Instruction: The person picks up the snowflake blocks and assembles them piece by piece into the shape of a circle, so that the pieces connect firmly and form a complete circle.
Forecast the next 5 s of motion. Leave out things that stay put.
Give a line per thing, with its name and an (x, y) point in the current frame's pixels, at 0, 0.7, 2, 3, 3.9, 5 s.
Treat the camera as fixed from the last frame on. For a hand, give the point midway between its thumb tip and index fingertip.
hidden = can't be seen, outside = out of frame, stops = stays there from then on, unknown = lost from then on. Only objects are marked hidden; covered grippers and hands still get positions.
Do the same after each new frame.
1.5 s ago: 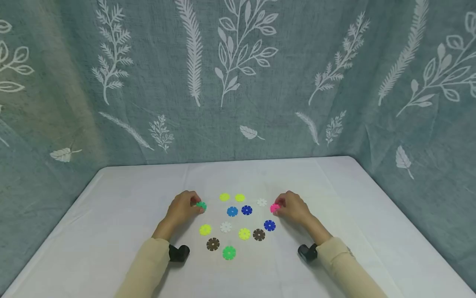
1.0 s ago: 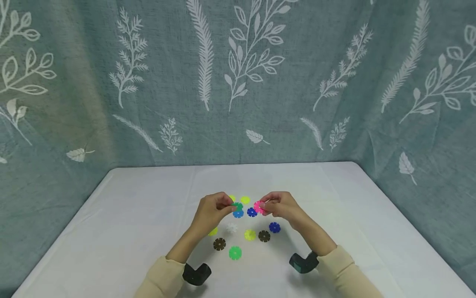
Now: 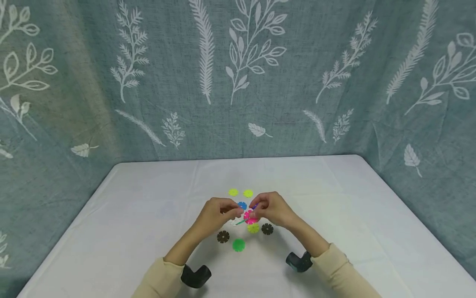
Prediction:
dark green snowflake block: (241, 222) (234, 221) (240, 224) (227, 231) (230, 232) hidden
pink snowflake block: (251, 217) (240, 215) (245, 215) (232, 222) (236, 224) hidden
dark blue snowflake block: (277, 220) (277, 219) (251, 213) (239, 215) (242, 216) (248, 226)
brown snowflake block: (268, 228) (268, 228) (268, 228) (266, 228) (256, 217) (254, 227)
left hand: (235, 214) (227, 212) (230, 215) (229, 216) (231, 217) (235, 226)
right hand: (241, 210) (267, 216) (242, 211) (253, 219) (250, 212) (244, 220)

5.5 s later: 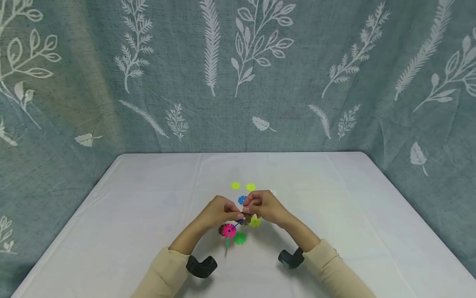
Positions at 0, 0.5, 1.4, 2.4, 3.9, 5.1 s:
dark green snowflake block: (227, 243) (225, 232) (231, 229) (220, 222) (227, 226) (232, 236)
pink snowflake block: (229, 231) (223, 222) (229, 218) (221, 214) (226, 219) (224, 229)
dark blue snowflake block: (237, 224) (227, 214) (233, 210) hidden hidden (222, 219)
brown snowflake block: (245, 219) (233, 206) (238, 202) (230, 201) hidden (221, 209)
yellow snowflake block: (255, 222) (254, 221) (247, 200) (238, 196) (240, 195) (226, 202)
white snowflake block: (273, 193) (273, 193) hidden hidden (246, 195) (231, 194)
left hand: (233, 215) (220, 204) (225, 201) (228, 194) (231, 195) (220, 194)
right hand: (236, 206) (245, 219) (239, 198) (239, 186) (238, 190) (246, 198)

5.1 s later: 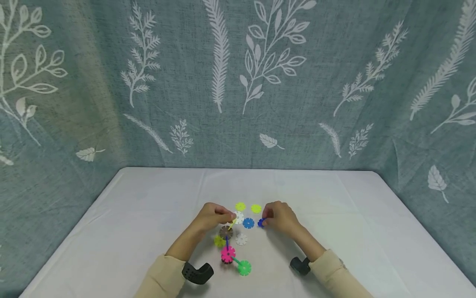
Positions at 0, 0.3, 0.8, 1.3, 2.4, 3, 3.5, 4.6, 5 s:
dark green snowflake block: (237, 262) (242, 262) (245, 261) (242, 267) (235, 267) (244, 279) (240, 281) (243, 277) (233, 273)
pink snowflake block: (228, 254) (232, 254) (235, 254) (232, 262) (224, 264) (232, 277) (228, 283) (232, 283) (222, 281)
dark blue snowflake block: (227, 243) (230, 243) (233, 243) (228, 250) (220, 253) (226, 267) (220, 276) (223, 278) (212, 278)
brown snowflake block: (226, 232) (229, 233) (231, 233) (226, 240) (218, 244) (221, 257) (213, 268) (214, 272) (203, 274)
yellow snowflake block: (232, 224) (235, 224) (236, 224) (231, 231) (222, 234) (223, 246) (213, 256) (212, 260) (199, 263)
white snowflake block: (238, 218) (241, 218) (241, 218) (236, 224) hidden hidden (213, 245) (211, 249) (197, 253)
dark blue snowflake block: (262, 223) (251, 216) (249, 215) (243, 218) (235, 219) (238, 227) (219, 236) (215, 240) (201, 246)
light blue snowflake block: (248, 223) (248, 223) (248, 223) (248, 223) (245, 218) (242, 226) (226, 228) (221, 231) (206, 239)
white snowflake block: (241, 239) (241, 239) (241, 239) (241, 239) (241, 239) (241, 239) (240, 239) (227, 226) (215, 228)
left hand: (225, 215) (227, 215) (227, 215) (230, 218) (225, 220) (226, 227) (215, 226) (212, 226) (204, 227)
right hand: (252, 219) (243, 214) (242, 213) (235, 216) (237, 214) (231, 218) (230, 234) (220, 224) (213, 228)

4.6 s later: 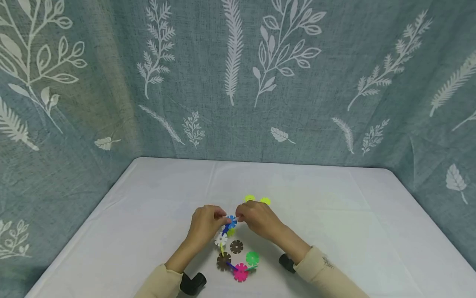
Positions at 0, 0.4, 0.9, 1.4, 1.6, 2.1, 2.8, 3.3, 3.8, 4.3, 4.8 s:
dark green snowflake block: (252, 267) (242, 263) (246, 260) (241, 269) (240, 273) (243, 281) (256, 257) (264, 252) (265, 258) (265, 255) (256, 256)
pink snowflake block: (241, 272) (231, 270) (236, 267) (230, 274) (228, 278) (232, 290) (249, 266) (258, 264) (260, 269) (260, 267) (250, 268)
dark blue snowflake block: (232, 267) (221, 266) (226, 264) (221, 268) (219, 270) (222, 287) (239, 267) (249, 266) (250, 269) (250, 270) (241, 271)
brown snowflake block: (224, 261) (213, 262) (217, 261) (213, 262) (212, 264) (212, 283) (230, 269) (239, 269) (241, 271) (241, 273) (230, 273)
yellow snowflake block: (222, 249) (210, 252) (214, 250) (211, 250) (211, 252) (207, 272) (221, 261) (231, 261) (233, 263) (231, 268) (221, 266)
white snowflake block: (221, 239) (207, 242) (211, 241) (213, 240) (211, 246) (206, 260) (214, 253) (223, 254) (225, 255) (222, 264) (213, 261)
dark blue snowflake block: (225, 230) (211, 235) (214, 233) (212, 240) (211, 242) (208, 249) (214, 242) (222, 244) (224, 244) (221, 253) (213, 250)
light blue snowflake block: (231, 222) (216, 228) (219, 226) (222, 227) (219, 231) (213, 240) (213, 232) (220, 233) (223, 233) (220, 243) (213, 240)
white snowflake block: (237, 218) (225, 218) (226, 217) (230, 218) (230, 220) (221, 234) (219, 224) (225, 224) (228, 224) hidden hidden
yellow snowflake block: (231, 232) (231, 232) (240, 212) (240, 217) (239, 219) (230, 231) (226, 217) (231, 217) (234, 218) (231, 227) (224, 225)
brown snowflake block: (237, 247) (237, 247) (237, 247) (237, 247) (237, 247) (237, 247) (238, 216) (240, 216) (241, 215) (239, 219) (234, 217)
light green snowflake block: (253, 258) (253, 258) (253, 258) (253, 258) (253, 258) (253, 258) (253, 258) (253, 258) (253, 258) (253, 258) (256, 246)
left hand: (223, 217) (214, 217) (216, 216) (221, 219) (223, 221) (218, 223) (214, 214) (218, 213) (221, 215) (229, 221) (224, 218)
right hand: (230, 215) (223, 219) (229, 208) (229, 212) (228, 213) (229, 217) (232, 216) (233, 214) (233, 215) (233, 219) (245, 241)

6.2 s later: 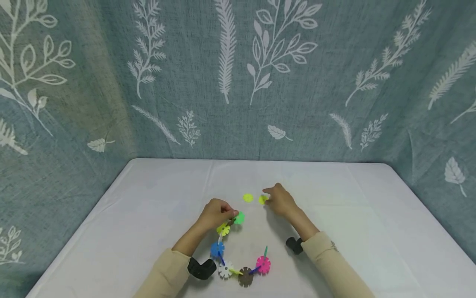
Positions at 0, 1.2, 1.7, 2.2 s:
dark green snowflake block: (266, 252) (269, 236) (264, 232) hidden
pink snowflake block: (263, 265) (270, 249) (267, 243) hidden
dark blue snowflake block: (254, 271) (265, 256) (264, 250) hidden
brown snowflake block: (245, 276) (258, 264) (259, 260) hidden
yellow snowflake block: (235, 272) (248, 264) (249, 261) hidden
white snowflake block: (225, 270) (238, 265) (239, 264) hidden
dark blue snowflake block: (221, 260) (230, 257) (231, 258) hidden
light green snowflake block: (239, 218) (235, 215) (229, 222) hidden
yellow snowflake block: (263, 199) (242, 211) (236, 212) hidden
right hand: (252, 198) (233, 210) (239, 196) unknown

